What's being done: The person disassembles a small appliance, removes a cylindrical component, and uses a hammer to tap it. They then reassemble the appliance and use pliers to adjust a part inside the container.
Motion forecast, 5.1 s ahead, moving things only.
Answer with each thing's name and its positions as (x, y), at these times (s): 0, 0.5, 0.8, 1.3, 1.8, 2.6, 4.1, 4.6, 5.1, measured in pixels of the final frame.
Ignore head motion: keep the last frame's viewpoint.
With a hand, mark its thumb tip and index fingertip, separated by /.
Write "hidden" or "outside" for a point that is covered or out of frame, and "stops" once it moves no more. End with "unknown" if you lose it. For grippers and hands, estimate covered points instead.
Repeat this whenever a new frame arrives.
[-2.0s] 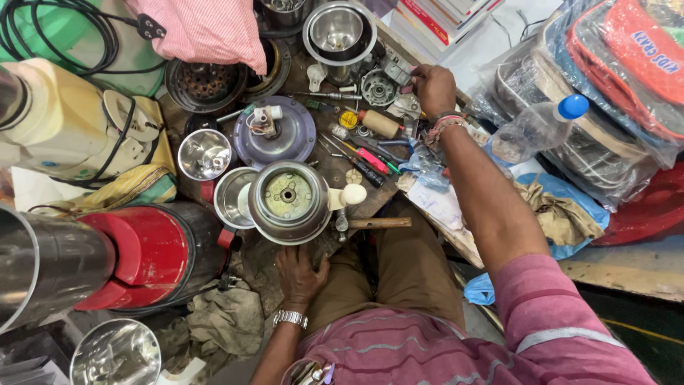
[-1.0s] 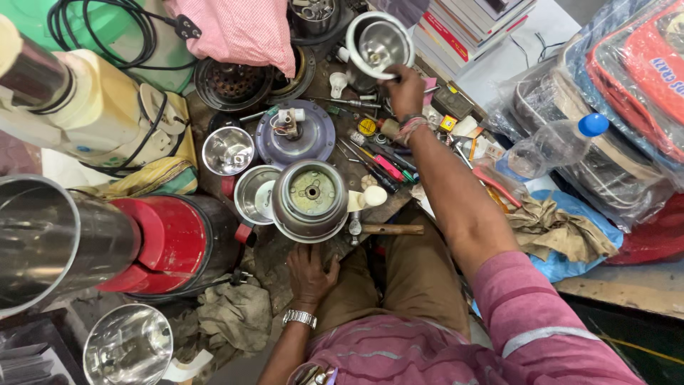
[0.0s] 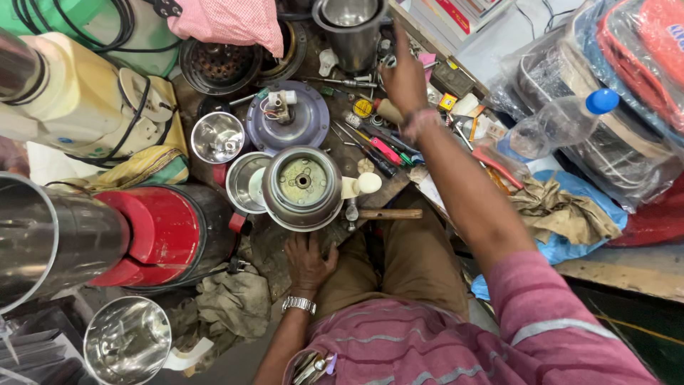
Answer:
wooden-handled hammer: (379, 214) (379, 214) (379, 214) (379, 214) (379, 214) (379, 214) (379, 214) (373, 212) (393, 217)
cylindrical metal punch: (243, 99) (243, 99) (243, 99) (243, 99) (243, 99) hidden (256, 167) (290, 151) (278, 146)
left hand: (333, 246)/(313, 226) (334, 245)/(316, 224) (320, 234)/(295, 224) (253, 212)/(232, 194) (232, 109)/(224, 125) (262, 95)/(261, 98) (278, 187)/(262, 170) (309, 171)/(295, 154) (298, 167)/(289, 143)
right hand: (383, 70)/(396, 32) (392, 175)/(387, 157) (382, 189)/(383, 176) (383, 258)/(378, 247) (422, 270)/(418, 258) (339, 263)/(342, 243) (349, 253)/(339, 235) (411, 218)/(396, 203) (409, 233)/(403, 207)

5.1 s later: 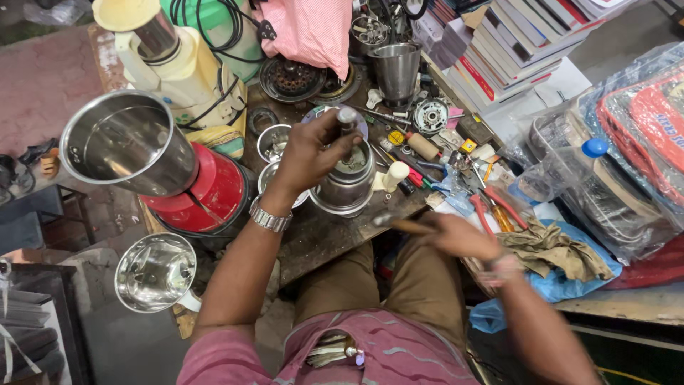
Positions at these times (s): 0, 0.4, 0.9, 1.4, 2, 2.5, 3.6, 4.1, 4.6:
wooden-handled hammer: (408, 226) (455, 124) (413, 113) (420, 103) (466, 218) (386, 239) (420, 228) stops
cylindrical metal punch: (347, 123) (361, 129) (357, 127) (345, 133) (310, 203) hidden (314, 239) stops
small plastic parts packet with black label: hidden hidden hidden hidden hidden hidden hidden (463, 169) (478, 159)
left hand: (360, 139)/(357, 122) (373, 145)/(371, 126) (367, 143)/(366, 124) (361, 146)/(357, 125) (323, 221)/(322, 205) (316, 256)/(321, 249) (316, 266)/(323, 246) (337, 271)/(341, 246) (356, 271)/(361, 244)
right hand: (420, 241)/(418, 221) (474, 178)/(482, 128) (438, 161)/(431, 101) (446, 140)/(443, 84) (490, 262)/(493, 227) (383, 257)/(389, 244) (483, 174)/(480, 169) (476, 180)/(482, 171) (495, 162)/(504, 155)

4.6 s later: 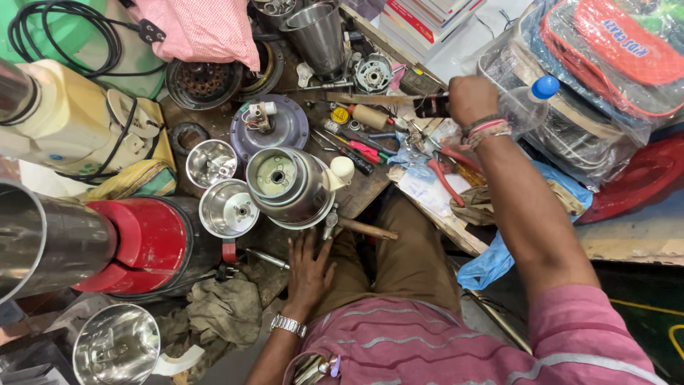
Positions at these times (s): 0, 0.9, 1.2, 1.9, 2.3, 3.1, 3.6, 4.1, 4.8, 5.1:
small plastic parts packet with black label: (432, 106) (443, 158) (390, 215) (356, 224) (355, 229) (344, 223) (343, 227) (343, 252) (335, 265) (337, 265)
flat metal file: (369, 99) (380, 126) stops
left hand: (334, 264)/(330, 237) (386, 241)/(372, 210) (395, 245)/(378, 208) (363, 240)/(339, 210) (352, 252)/(335, 217) (342, 248)/(319, 215) (339, 253)/(320, 218) (325, 286)/(321, 236) (321, 263)/(308, 233) (322, 263)/(306, 235)
right hand: (450, 104)/(457, 94) (440, 170)/(445, 162) (399, 222)/(395, 210) (378, 218)/(380, 199) (375, 213)/(372, 213) (367, 217)/(368, 211) (360, 226)/(364, 213) (361, 243)/(349, 238) (349, 261)/(337, 252) (350, 267)/(337, 251)

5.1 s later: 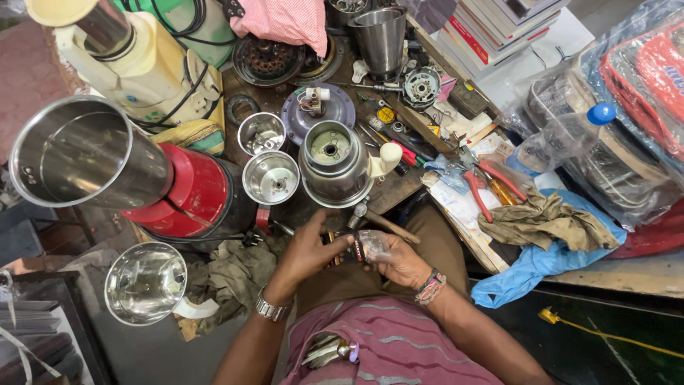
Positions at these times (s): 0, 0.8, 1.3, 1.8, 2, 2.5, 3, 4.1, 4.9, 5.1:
wooden-handled hammer: (383, 222) (383, 222) (383, 222) (383, 222) (383, 222) (383, 222) (383, 222) (379, 216) (443, 125) (432, 45)
cylindrical metal punch: (283, 228) (283, 228) (283, 228) (279, 223) (277, 219) (270, 206) (262, 191) (310, 108) (319, 105) (320, 106)
small plastic parts packet with black label: (360, 248) (403, 233) (502, 137) (481, 141) stops
small brass bushing: hidden hidden hidden (494, 164) (437, 139) (322, 147) hidden (326, 147) stops
left hand: (349, 241)/(336, 214) (379, 227)/(385, 216) (385, 252)/(384, 241) (312, 244)/(311, 227) (304, 244)/(310, 237) (302, 241)/(310, 231) (273, 195)/(266, 182) (320, 112)/(309, 86) (331, 113)/(329, 89) (333, 114)/(327, 83)
right hand: (371, 255)/(360, 238) (414, 242)/(408, 224) (504, 151)/(511, 148) (493, 162)/(495, 157) (441, 148)/(437, 130) (326, 144)/(321, 139) (330, 147)/(332, 144) (401, 235)/(395, 217) (458, 171)/(470, 118) (443, 97)/(453, 26)

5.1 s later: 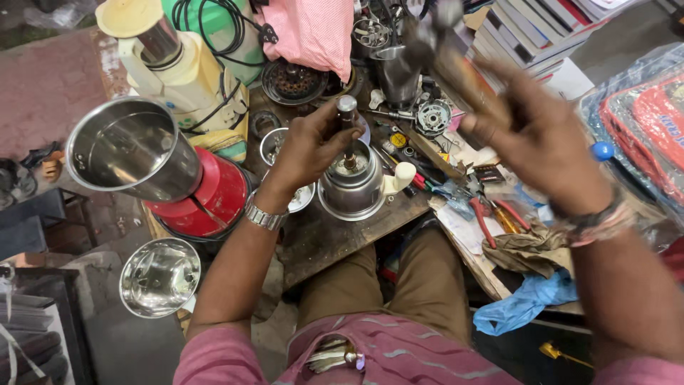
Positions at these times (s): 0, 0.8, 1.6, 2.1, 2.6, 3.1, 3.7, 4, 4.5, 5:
wooden-handled hammer: (462, 77) (446, 39) (388, 84) hidden hidden hidden (387, 92) hidden hidden hidden
left hand: (359, 131)/(356, 103) (357, 135)/(354, 113) (356, 133)/(355, 117) (357, 138)/(359, 120) (358, 140)/(358, 126) (358, 143)/(358, 129) (352, 142)/(356, 128) stops
right hand: (466, 124)/(479, 63) (431, 120)/(411, 71) (428, 128)/(406, 44) (495, 101)/(492, 94) (451, 135)/(433, 96) (446, 140)/(424, 86) (429, 138)/(412, 76) (466, 139)/(450, 78) (467, 135)/(451, 78) (475, 109)/(469, 75)

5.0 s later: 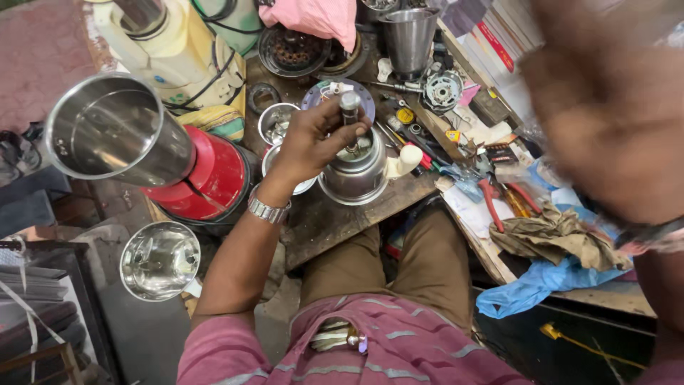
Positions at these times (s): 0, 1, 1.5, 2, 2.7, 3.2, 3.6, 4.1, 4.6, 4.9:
wooden-handled hammer: hidden (418, 29) (412, 97) (435, 235) (364, 229) (364, 224) (364, 224) (358, 222) (367, 239) (382, 232)
cylindrical metal punch: (351, 113) (352, 113) (355, 129) (355, 235) (315, 217) (314, 211) hidden hidden hidden hidden
left hand: (361, 129)/(364, 112) (364, 131)/(366, 113) (366, 127)/(367, 107) (341, 245)/(355, 227) (302, 230)/(307, 214) (331, 209)/(307, 186) (378, 165)/(333, 100) (375, 165)/(343, 113) stops
right hand: (502, 91)/(497, 51) (487, 123)/(491, 53) (473, 158)/(463, 95) (462, 265)/(461, 241) (364, 238)/(378, 229) (409, 236)/(417, 230) (416, 244)/(418, 237) (365, 234)/(373, 222) (364, 250)/(363, 251) (375, 252)/(376, 256)

